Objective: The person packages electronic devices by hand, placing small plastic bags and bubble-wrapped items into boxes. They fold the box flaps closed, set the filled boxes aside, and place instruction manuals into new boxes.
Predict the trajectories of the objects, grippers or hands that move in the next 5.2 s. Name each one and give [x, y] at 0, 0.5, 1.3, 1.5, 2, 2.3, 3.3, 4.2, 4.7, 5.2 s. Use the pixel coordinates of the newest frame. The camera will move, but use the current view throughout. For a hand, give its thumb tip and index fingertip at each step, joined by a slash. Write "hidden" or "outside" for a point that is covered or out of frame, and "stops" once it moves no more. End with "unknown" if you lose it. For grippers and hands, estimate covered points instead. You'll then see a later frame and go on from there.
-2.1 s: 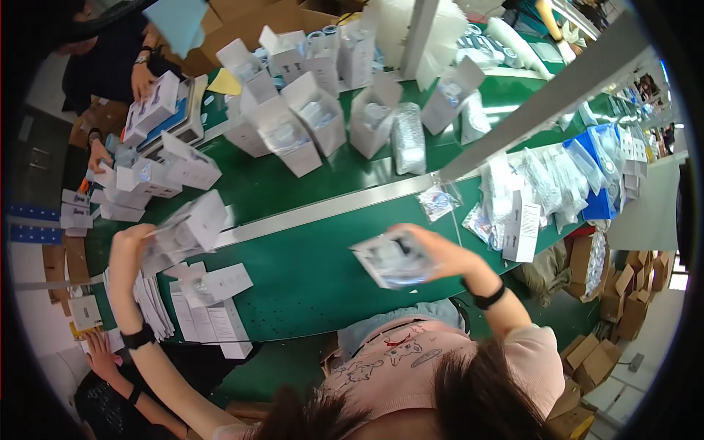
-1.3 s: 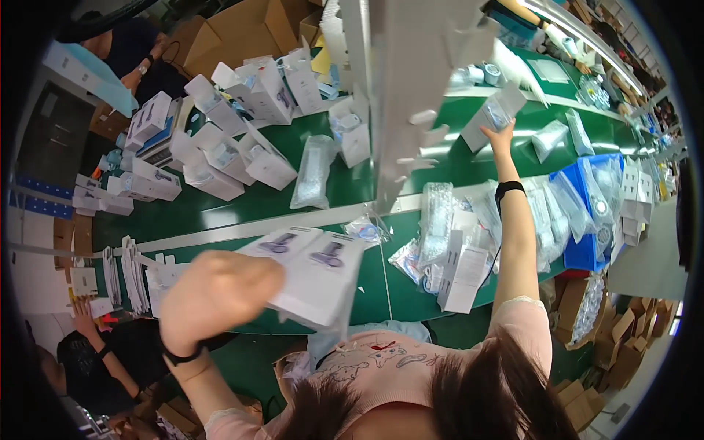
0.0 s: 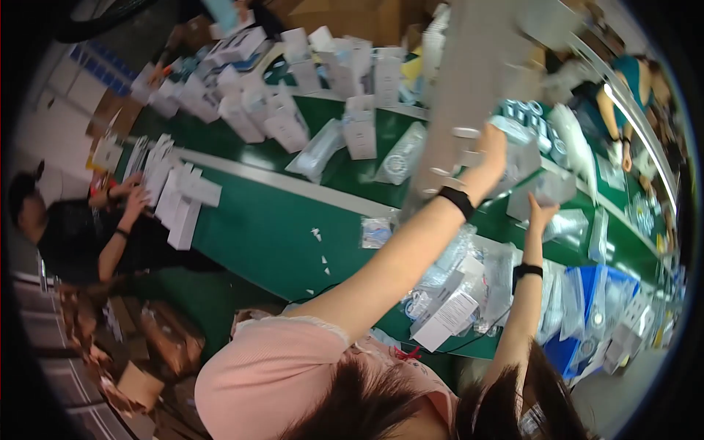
white product box: [512, 159] [244, 119] stops
white product box: [541, 196] [312, 144] stops
white product box: hidden hidden [299, 152] [324, 127] [249, 145] stops
white product box: hidden [190, 219] [190, 219] [190, 219] [190, 219] [190, 219] [213, 229] [226, 217] [238, 221] [262, 205]
white product box: hidden hidden [179, 201] [179, 201] [179, 201] [179, 201] [208, 213] [220, 220] stops
white product box: hidden hidden [168, 191] [168, 191] [168, 191] [168, 191] [190, 203] [210, 218] stops
white product box: hidden hidden hidden hidden hidden hidden [187, 185] [201, 201] stops
bubble-wrapped device: [317, 151] [317, 151] [317, 151] [305, 145] [296, 211] [298, 214] [283, 243] [279, 244] [296, 214] [270, 211]
bubble-wrapped device: [401, 152] [401, 152] [401, 152] [401, 152] [401, 152] [384, 150] [340, 253] stops
left hand: [489, 138]/[483, 128] [225, 178]/[192, 162] [292, 185]/[281, 151] [296, 165]/[289, 141] [287, 233]/[284, 206] [282, 238]/[278, 211] [187, 203]/[174, 195] [239, 233]/[224, 202] [254, 241]/[233, 216] [277, 231]/[249, 207]
right hand: [527, 191]/[556, 195] [508, 293]/[533, 287] [332, 203]/[367, 198] [386, 177]/[422, 193] [367, 173]/[393, 174] [331, 157]/[338, 143] [211, 229]/[228, 214] [279, 236]/[288, 205] [302, 202]/[335, 190] [299, 230]/[300, 211]

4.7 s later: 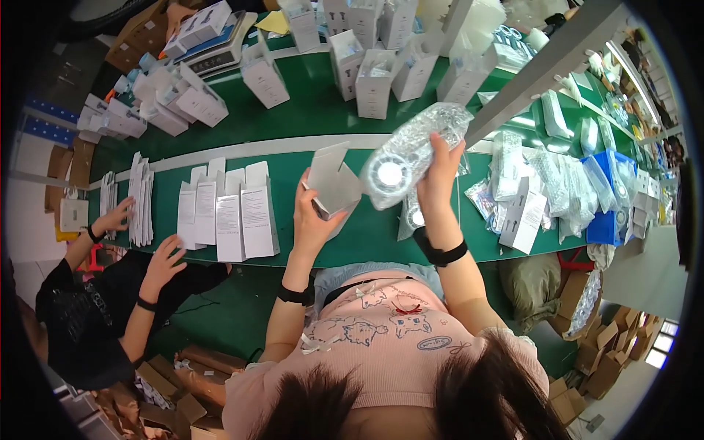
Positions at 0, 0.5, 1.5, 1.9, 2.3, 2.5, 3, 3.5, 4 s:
white product box: [331, 189] [364, 157] [366, 153] [358, 152] [313, 130] [323, 128] stops
white product box: [259, 214] [259, 214] [259, 214] [283, 208] [336, 231] [337, 235] [394, 160] [383, 176] [391, 175]
bubble-wrapped device: [412, 154] [368, 164] hidden hidden hidden hidden hidden hidden hidden
bubble-wrapped device: [556, 114] [556, 114] [556, 114] [556, 114] [556, 114] [556, 114] [462, 99] [473, 89] [443, 159]
small plastic accessory bag: [452, 165] [452, 165] [367, 158] [365, 165] [316, 145] hidden hidden hidden hidden
left hand: [344, 211]/[314, 189] [371, 189]/[336, 170] [350, 159]/[341, 150] [298, 229]/[289, 196] [339, 225]/[316, 199] [342, 224]/[323, 203] [397, 189]/[380, 155] [400, 187]/[371, 165] [395, 202]/[371, 175]
right hand: [418, 139]/[435, 123] [410, 173]/[413, 150] [376, 199]/[372, 185] [369, 183]/[372, 137] [334, 161]/[334, 120] [405, 132]/[411, 114] [458, 99]/[488, 105] [405, 160]/[424, 121] [485, 204]/[488, 187]

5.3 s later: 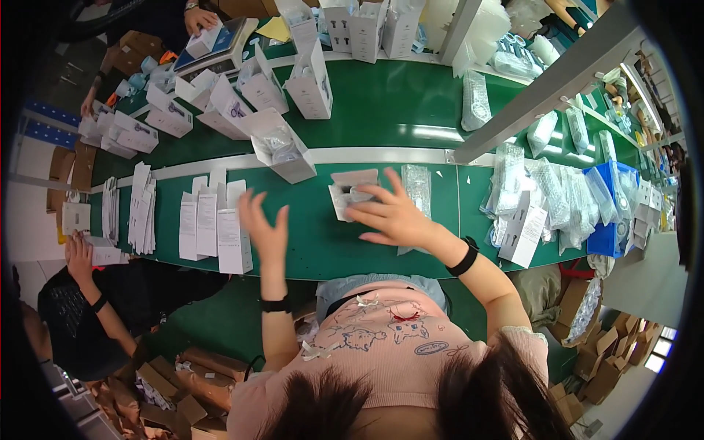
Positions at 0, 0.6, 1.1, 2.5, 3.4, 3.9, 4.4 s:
white product box: [354, 195] [330, 126] [320, 133] stops
white product box: [233, 231] [270, 243] [278, 244] [361, 200] [356, 198] [354, 199] [380, 180]
bubble-wrapped device: hidden [334, 125] [321, 132] stops
bubble-wrapped device: [475, 101] [475, 101] [459, 98] [371, 207] hidden hidden [377, 180]
small plastic accessory bag: hidden hidden hidden hidden [353, 184] [361, 201] [396, 191]
left hand: [286, 210]/[265, 195] [270, 253]/[241, 229] [290, 258]/[258, 223] [365, 222]/[339, 205] [350, 200]/[341, 198] [351, 199]/[343, 198] [295, 172]/[261, 155]
right hand: [372, 232]/[365, 203] [340, 163]/[349, 113] [447, 102]/[460, 83] [488, 215]/[486, 207] [365, 211]/[361, 202] [376, 230]/[368, 207] [389, 209]/[389, 171]

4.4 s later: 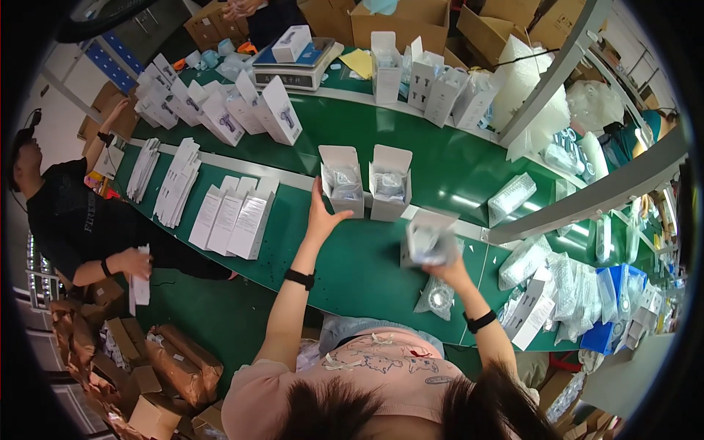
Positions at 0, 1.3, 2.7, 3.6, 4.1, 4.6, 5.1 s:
white product box: [342, 183] [302, 167] stops
white product box: [429, 242] [371, 179] stops
white product box: [252, 220] [321, 286] [423, 261] [408, 254] [407, 254] [407, 256] [416, 186]
white product box: [225, 218] [225, 218] [225, 218] [225, 218] [225, 218] [230, 215] [297, 263]
bubble-wrapped device: [429, 242] [369, 177] stops
bubble-wrapped device: [510, 198] [484, 192] [452, 281] [420, 261] [411, 258] [408, 254] [418, 181]
small plastic accessory bag: [432, 253] [369, 200] hidden hidden hidden hidden hidden
small plastic accessory bag: hidden hidden hidden [428, 283] [406, 263] [408, 268] [416, 199]
left hand: [350, 208]/[323, 181] [318, 286]/[297, 249] [412, 287]/[390, 262] [386, 254]/[383, 250] [387, 251]/[382, 250] [251, 223]/[232, 202] [290, 281]/[286, 257]
right hand: [424, 268]/[433, 234] [484, 183]/[509, 176] [477, 286]/[493, 268] [430, 283]/[441, 277] [397, 293]/[398, 278] [405, 280]/[421, 240] [414, 219]/[429, 179]

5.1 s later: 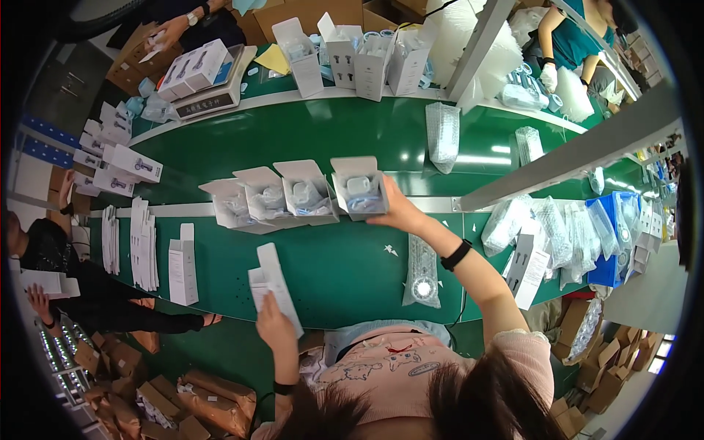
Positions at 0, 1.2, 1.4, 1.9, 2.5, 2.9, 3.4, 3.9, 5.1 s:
white product box: [275, 291] [373, 264] [369, 274] [377, 273] [411, 271] [350, 282] [348, 278] stops
bubble-wrapped device: [442, 136] [442, 255] [427, 261] [430, 264] [422, 272] [333, 281] [328, 273] [362, 273] [354, 272]
bubble-wrapped device: [529, 146] [529, 146] [529, 146] [529, 146] [505, 145] [491, 144] [514, 205] [503, 239] [503, 239]
left hand: [274, 313]/[262, 291] [384, 295]/[355, 265] [377, 302]/[357, 270] [396, 295]/[364, 281] [415, 290]/[381, 286] [354, 297]/[317, 299] [347, 289]/[312, 287] [368, 292]/[334, 290] [338, 287]/[331, 281]
right hand: [373, 217]/[377, 170] [461, 243]/[484, 214] [447, 246]/[463, 221] [423, 268]/[460, 248] [442, 283]/[444, 266] [481, 159]/[486, 149] [496, 190]/[505, 165] [512, 207]/[513, 202] [371, 312]/[355, 297]

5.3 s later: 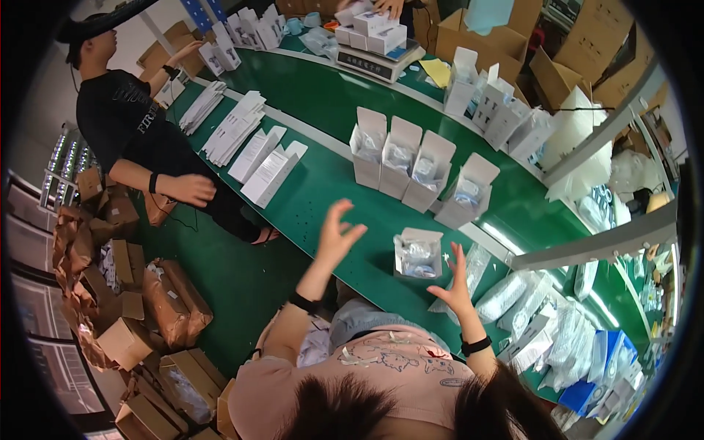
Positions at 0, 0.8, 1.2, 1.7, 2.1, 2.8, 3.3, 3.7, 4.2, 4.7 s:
white product box: [418, 254] [405, 216] [370, 186] stops
white product box: [273, 175] [273, 175] [332, 228] [435, 269] [494, 286] [461, 259] [475, 248] stops
white product box: [254, 155] [262, 165] [305, 210] [335, 237] [335, 237] [335, 237] [335, 237] [335, 237] [319, 241] [405, 286]
bubble-wrapped device: [471, 273] [471, 273] [471, 273] [471, 273] [471, 273] [518, 266] [468, 253] [475, 255] stops
bubble-wrapped device: [418, 252] [411, 217] [371, 187] hidden hidden hidden hidden hidden hidden hidden
bubble-wrapped device: [585, 278] [585, 278] [585, 278] [585, 278] [585, 278] [585, 278] [585, 278] [553, 229] [579, 312] [519, 309]
left hand: [361, 226]/[346, 203] [264, 190]/[245, 172] [305, 239]/[278, 217] [393, 316]/[361, 275] [437, 306]/[448, 264] [434, 281]/[428, 252] [451, 273]/[439, 242] [393, 250]/[372, 222] [325, 237]/[308, 212] [395, 317]/[395, 268]
right hand: [425, 286]/[446, 250] [389, 250]/[400, 231] [370, 221]/[391, 195] [387, 316]/[424, 266] [464, 310]/[489, 285] [514, 274]/[539, 277] [565, 265]/[567, 264] [544, 234]/[564, 216] [587, 316]/[596, 312] [517, 295]/[521, 277]

